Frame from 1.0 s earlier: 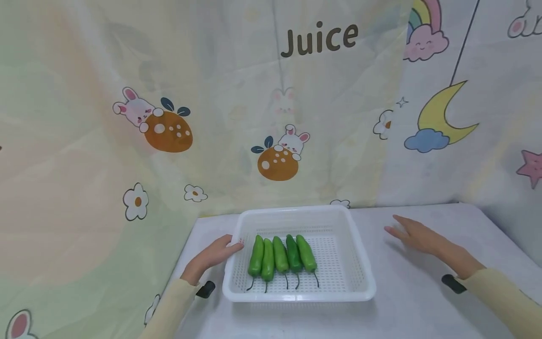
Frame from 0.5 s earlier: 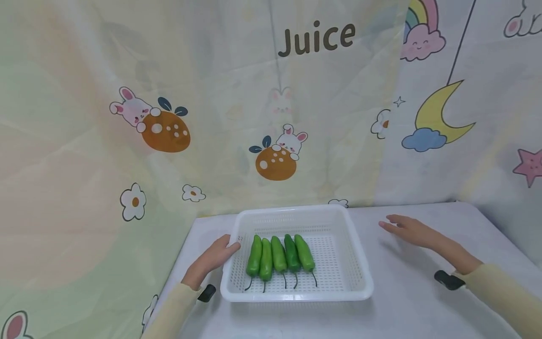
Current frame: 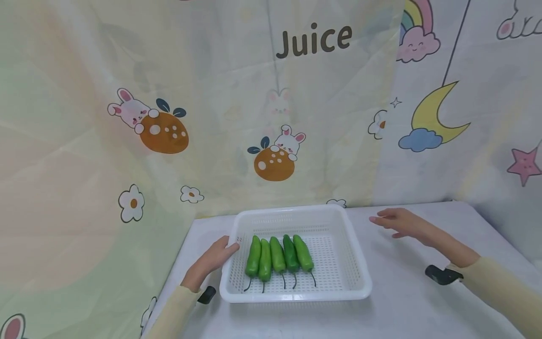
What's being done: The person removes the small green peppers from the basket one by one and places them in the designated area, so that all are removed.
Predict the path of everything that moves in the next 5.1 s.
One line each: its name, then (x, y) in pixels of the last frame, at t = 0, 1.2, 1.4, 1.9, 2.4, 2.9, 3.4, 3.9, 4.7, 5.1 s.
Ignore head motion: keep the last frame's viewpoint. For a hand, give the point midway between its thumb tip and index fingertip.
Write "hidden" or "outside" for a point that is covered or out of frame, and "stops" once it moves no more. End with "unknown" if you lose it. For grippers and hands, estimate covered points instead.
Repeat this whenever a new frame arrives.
right hand: (380, 220) (355, 206) (349, 206) (331, 209) (314, 219) (302, 235) (300, 243) (305, 248) stops

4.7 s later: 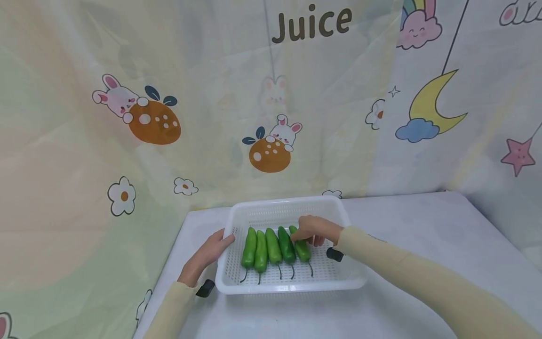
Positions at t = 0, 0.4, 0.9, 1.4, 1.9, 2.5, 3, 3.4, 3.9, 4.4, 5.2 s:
light green pepper: (302, 245) (303, 245) (305, 242) (304, 237) (306, 233) (311, 232) (315, 223) (326, 217) (344, 215) (364, 215) (374, 230)
right hand: (300, 241) (303, 242) (304, 238) (305, 235) (310, 233) (313, 232) (318, 223) (329, 216) (347, 213) (367, 214) (377, 230)

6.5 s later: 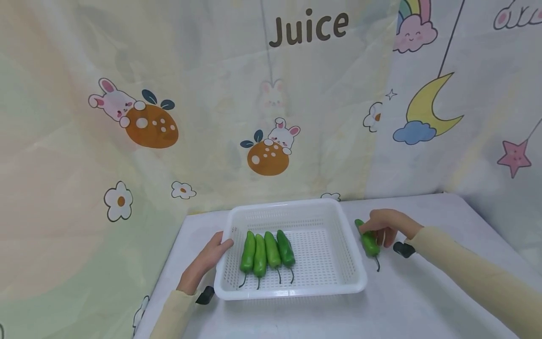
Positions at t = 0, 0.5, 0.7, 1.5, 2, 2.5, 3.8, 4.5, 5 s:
right hand: (372, 236) (371, 236) (371, 235) (371, 233) (369, 228) (364, 221) (324, 221) (302, 237) (293, 244)

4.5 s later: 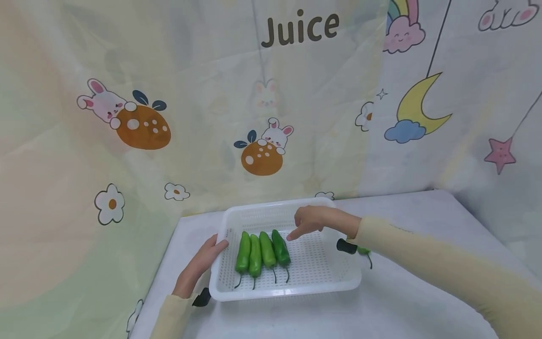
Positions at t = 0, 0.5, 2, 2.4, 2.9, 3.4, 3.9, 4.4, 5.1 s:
dark green pepper: (280, 248) (280, 248) (286, 248) (289, 250) (291, 247) (295, 242) (300, 235) (310, 231) (324, 227)
right hand: (296, 236) (288, 243) (282, 248) (287, 248) (294, 247) (297, 242) (303, 235) (313, 231) (328, 227)

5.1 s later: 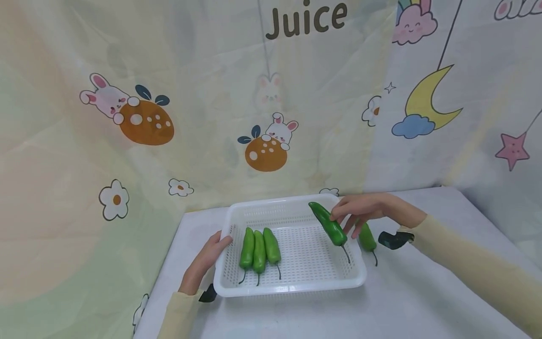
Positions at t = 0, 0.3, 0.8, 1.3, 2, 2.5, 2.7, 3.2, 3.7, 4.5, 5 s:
dark green pepper: (329, 224) (335, 222) (345, 219) (357, 218) (372, 215) (377, 227) stops
right hand: (334, 224) (340, 222) (351, 221) (361, 218) (378, 216) (383, 229) (383, 231) (382, 230) (382, 230) (383, 227) (381, 222)

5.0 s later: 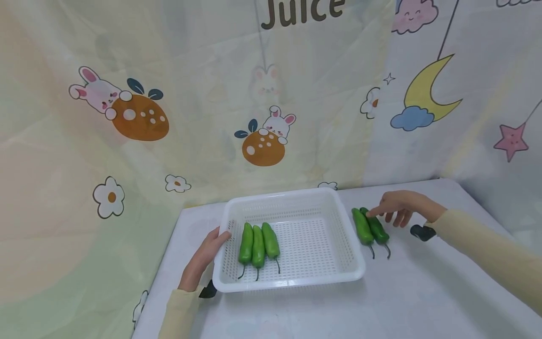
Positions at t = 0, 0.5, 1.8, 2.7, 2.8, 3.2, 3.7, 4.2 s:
right hand: (380, 216) (370, 214) (332, 210) (296, 225) (291, 225) (279, 226) (272, 233) (271, 237)

